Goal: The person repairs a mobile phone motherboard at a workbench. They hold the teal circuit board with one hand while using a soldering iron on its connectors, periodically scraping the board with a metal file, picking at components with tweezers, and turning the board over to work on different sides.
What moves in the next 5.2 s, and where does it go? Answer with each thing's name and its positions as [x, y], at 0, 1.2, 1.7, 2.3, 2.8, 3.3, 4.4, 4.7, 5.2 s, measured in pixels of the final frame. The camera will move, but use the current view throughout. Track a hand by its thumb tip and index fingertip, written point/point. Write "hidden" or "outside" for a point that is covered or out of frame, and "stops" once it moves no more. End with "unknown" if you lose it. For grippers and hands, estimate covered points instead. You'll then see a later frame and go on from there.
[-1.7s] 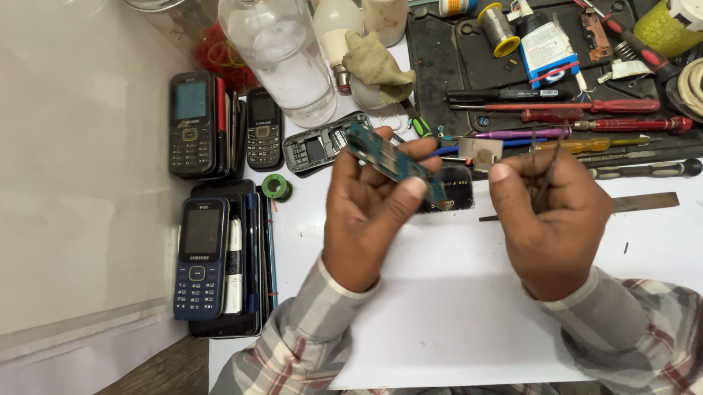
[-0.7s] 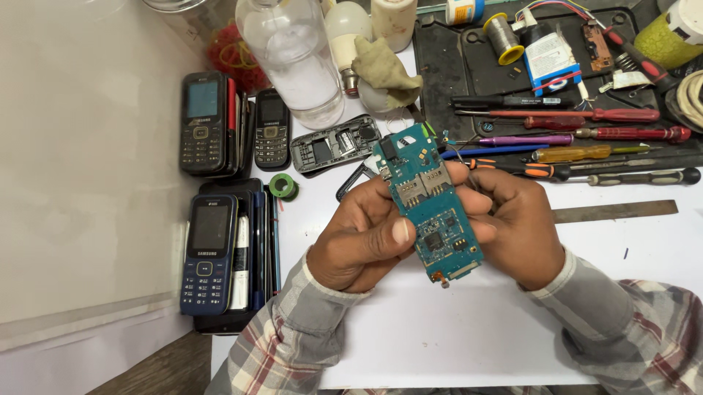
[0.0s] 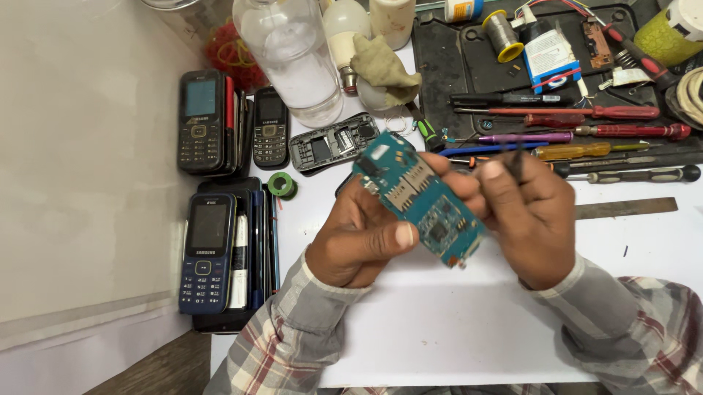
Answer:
teal phone circuit board: [420, 200] [407, 181] [420, 173] [446, 178] [454, 185] [457, 188] stops
curved metal tweezers: [514, 167] [495, 178] [541, 190] [571, 227] [517, 304] [501, 299] [496, 295] [497, 295] [504, 299]
left hand: [412, 232]/[437, 166] [398, 222]/[435, 152] [378, 192]/[439, 176] [387, 183]/[435, 173] [404, 190]/[446, 184] [410, 194]/[448, 188] [411, 195]/[451, 183] stops
right hand: [490, 174]/[474, 178] [511, 201]/[524, 181] [533, 196]/[544, 173] [573, 250]/[576, 205] [496, 303]/[519, 271] [470, 299]/[499, 270] [470, 293]/[495, 270] [473, 292]/[494, 272] [483, 296]/[505, 270]

